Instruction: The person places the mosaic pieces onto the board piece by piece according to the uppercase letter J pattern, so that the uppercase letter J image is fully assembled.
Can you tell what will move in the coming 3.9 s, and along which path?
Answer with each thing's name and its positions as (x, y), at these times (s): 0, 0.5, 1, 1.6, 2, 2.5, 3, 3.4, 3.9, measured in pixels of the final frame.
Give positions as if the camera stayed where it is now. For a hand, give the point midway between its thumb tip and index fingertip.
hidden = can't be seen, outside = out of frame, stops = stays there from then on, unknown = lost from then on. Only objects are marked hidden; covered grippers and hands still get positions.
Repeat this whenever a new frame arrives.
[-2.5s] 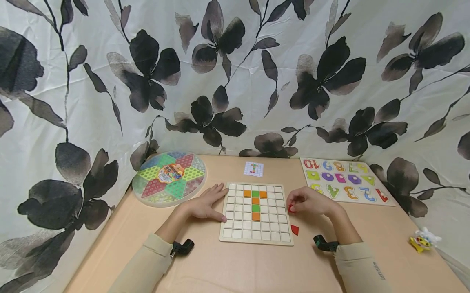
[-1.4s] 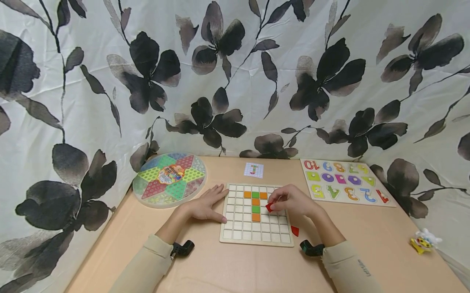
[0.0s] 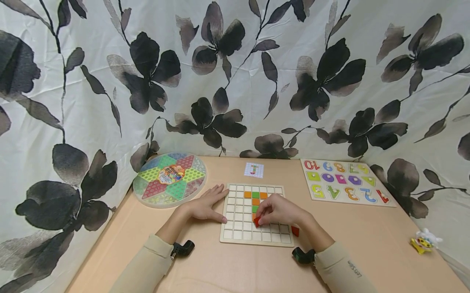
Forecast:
right hand: (256, 224) (256, 227) (256, 227) (255, 227) (255, 228) (257, 225) (269, 214) (281, 218) (291, 225)

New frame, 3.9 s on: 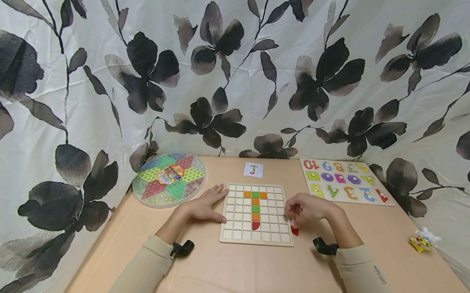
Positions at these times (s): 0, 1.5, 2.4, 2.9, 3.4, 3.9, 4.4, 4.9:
red quarter-circle mosaic piece: (295, 231) (295, 227) (295, 227) (294, 226) (294, 223) (284, 213) (274, 201) (265, 203)
right hand: (290, 224) (294, 228) (293, 229) (292, 229) (291, 225) (282, 214) (271, 199) (262, 202)

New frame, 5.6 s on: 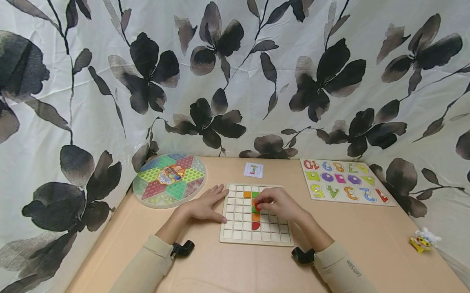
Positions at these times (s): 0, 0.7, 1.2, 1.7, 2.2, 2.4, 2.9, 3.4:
red quarter-circle mosaic piece: (257, 207) (252, 212) (249, 221) (248, 224) stops
right hand: (254, 207) (248, 212) (245, 221) (244, 224) (243, 227) stops

